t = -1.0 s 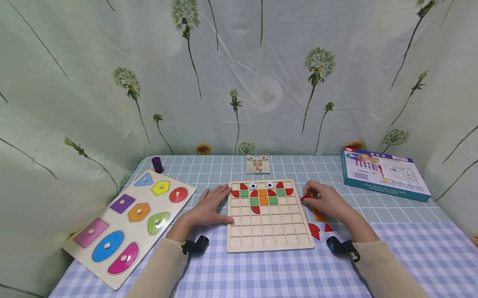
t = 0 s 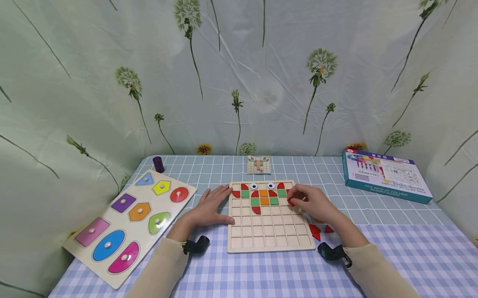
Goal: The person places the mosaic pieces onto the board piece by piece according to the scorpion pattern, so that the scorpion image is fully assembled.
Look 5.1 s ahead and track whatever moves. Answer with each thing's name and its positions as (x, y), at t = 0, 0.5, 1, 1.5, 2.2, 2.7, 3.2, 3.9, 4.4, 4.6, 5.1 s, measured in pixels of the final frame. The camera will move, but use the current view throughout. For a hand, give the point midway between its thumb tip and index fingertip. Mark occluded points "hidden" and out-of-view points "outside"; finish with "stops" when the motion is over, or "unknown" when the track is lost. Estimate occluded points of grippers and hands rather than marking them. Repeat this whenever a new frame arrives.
red quarter-circle tile: (291, 202) (283, 205) (279, 208) (275, 210) stops
orange square tile: (317, 208) (317, 208) (317, 208) (317, 208) (317, 208) (317, 208) (317, 208) (316, 206) (315, 205) (314, 204) (308, 201)
right hand: (288, 200) (280, 205) (276, 208) (273, 211) (273, 208) (273, 208) (275, 208) (304, 207) (311, 208) (309, 207) (305, 201)

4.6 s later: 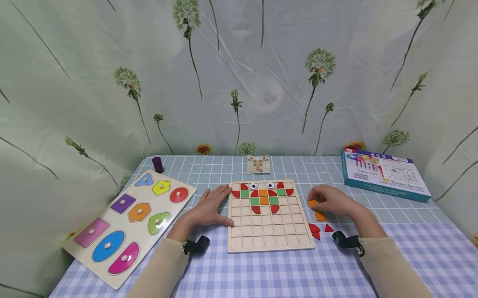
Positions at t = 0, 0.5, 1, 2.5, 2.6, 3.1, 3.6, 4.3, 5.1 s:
orange square tile: (313, 204) (308, 200) (291, 195) (268, 208) stops
right hand: (309, 207) (304, 200) (288, 196) (267, 209) (267, 209) (267, 209) (273, 209) (297, 210) (314, 213)

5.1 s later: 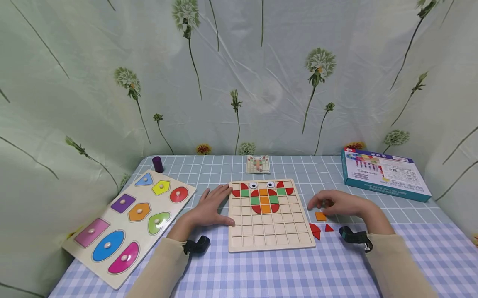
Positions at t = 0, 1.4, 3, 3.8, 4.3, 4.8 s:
orange square tile: (320, 216) (303, 203) (271, 217) (268, 218) stops
right hand: (314, 213) (302, 206) (270, 219) (266, 222) (270, 220) (289, 218)

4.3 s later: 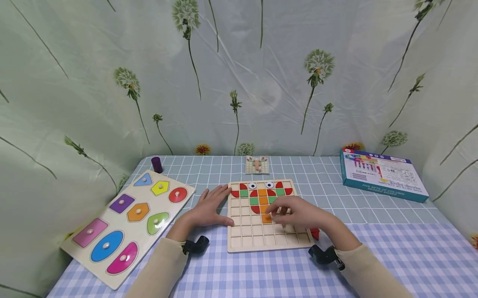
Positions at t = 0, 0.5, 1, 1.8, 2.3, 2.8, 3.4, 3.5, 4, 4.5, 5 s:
red quarter-circle tile: (314, 231) (314, 231) (314, 231) (314, 231) (318, 228) (317, 228) (318, 223) (316, 221) (304, 209) (296, 211) (289, 214)
right hand: (269, 220) (288, 218) (305, 220) (311, 224) (312, 222) (313, 228) (315, 226) (314, 224) (299, 214) (290, 214) (284, 217)

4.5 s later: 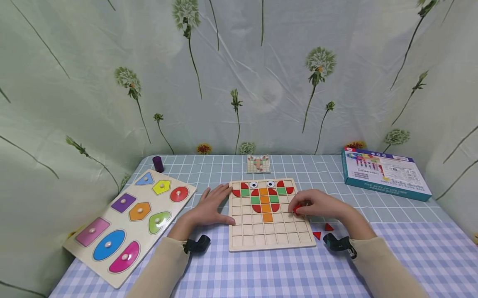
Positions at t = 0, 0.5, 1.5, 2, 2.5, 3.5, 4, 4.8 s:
red quarter-circle tile: (297, 210) (290, 213) (274, 226) (272, 227) stops
right hand: (291, 213) (285, 216) (272, 232) (271, 232) (270, 231) (269, 230) (270, 230) (283, 213)

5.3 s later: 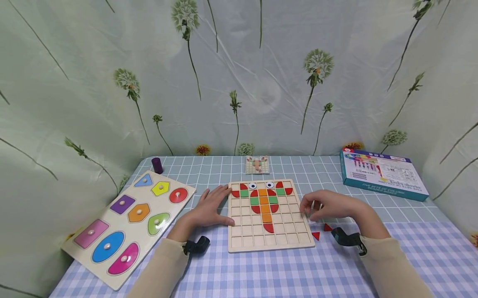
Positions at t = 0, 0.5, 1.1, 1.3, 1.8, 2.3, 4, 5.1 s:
small red triangle tile: (327, 228) (327, 228) (324, 225) (318, 219) (312, 210) (304, 204) (279, 228) (279, 229)
right hand: (304, 218) (319, 224) (319, 225) (316, 221) (310, 212) (302, 206) (277, 229) (276, 231)

